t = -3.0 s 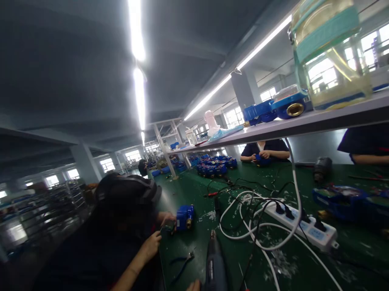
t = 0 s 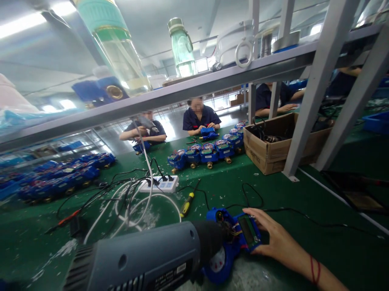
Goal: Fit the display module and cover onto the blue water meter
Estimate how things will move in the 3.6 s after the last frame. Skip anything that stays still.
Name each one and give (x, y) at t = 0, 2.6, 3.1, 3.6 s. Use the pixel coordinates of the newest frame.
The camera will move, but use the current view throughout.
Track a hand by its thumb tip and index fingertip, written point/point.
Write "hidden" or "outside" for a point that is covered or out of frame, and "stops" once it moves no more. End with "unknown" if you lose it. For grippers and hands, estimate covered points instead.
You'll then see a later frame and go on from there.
blue display module with wires: (249, 230) (254, 250) (256, 250) (255, 247)
right hand: (253, 249)/(244, 212) (252, 259)/(257, 230) (250, 257)/(260, 233) (248, 257)/(258, 233)

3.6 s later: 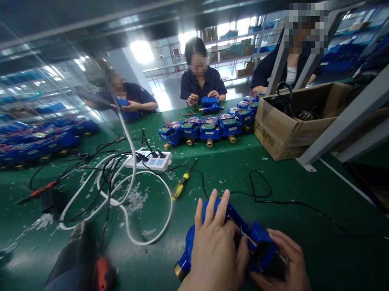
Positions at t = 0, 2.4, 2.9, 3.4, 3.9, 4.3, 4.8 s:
blue display module with wires: (263, 251) (258, 248) (259, 249) (257, 249) (258, 240) stops
right hand: (253, 261)/(270, 237) (247, 235)/(242, 236) (254, 236)/(248, 236) (265, 243)/(251, 238) (262, 230)/(254, 227) (262, 228)/(251, 226) (265, 257)/(252, 241)

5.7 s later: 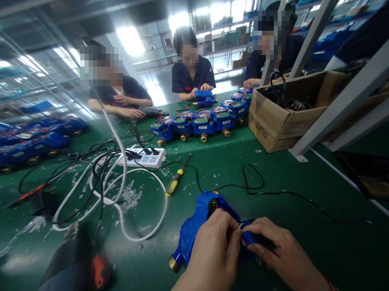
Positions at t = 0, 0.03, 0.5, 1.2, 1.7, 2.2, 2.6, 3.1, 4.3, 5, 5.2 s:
left hand: (238, 231)/(240, 240) (237, 231)/(239, 241) (237, 240)/(240, 248) (220, 237)/(227, 234) (236, 237)/(242, 237) (237, 240)/(238, 248) (245, 251)/(244, 259) (244, 245)/(244, 240) (240, 224)/(237, 230) (248, 247)/(239, 239) (248, 246)/(238, 238)
right hand: (247, 247)/(243, 238) (247, 246)/(243, 237) (246, 243)/(240, 238) (246, 249)/(240, 238) (250, 248)/(244, 234) (250, 251)/(244, 234) (254, 247)/(248, 235) (258, 255)/(252, 243) (259, 240)/(256, 231) (256, 243)/(254, 236) (257, 243)/(255, 235)

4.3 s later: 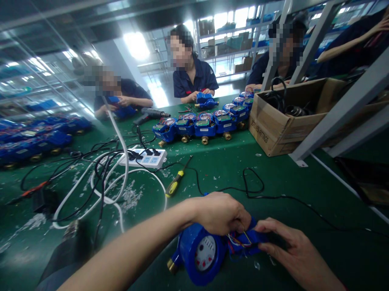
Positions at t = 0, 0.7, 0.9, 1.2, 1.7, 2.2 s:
left hand: (239, 227)/(236, 233) (247, 251)/(238, 242) (247, 250)/(237, 241) (244, 243)/(234, 237) (247, 233)/(242, 235) (250, 240)/(240, 236)

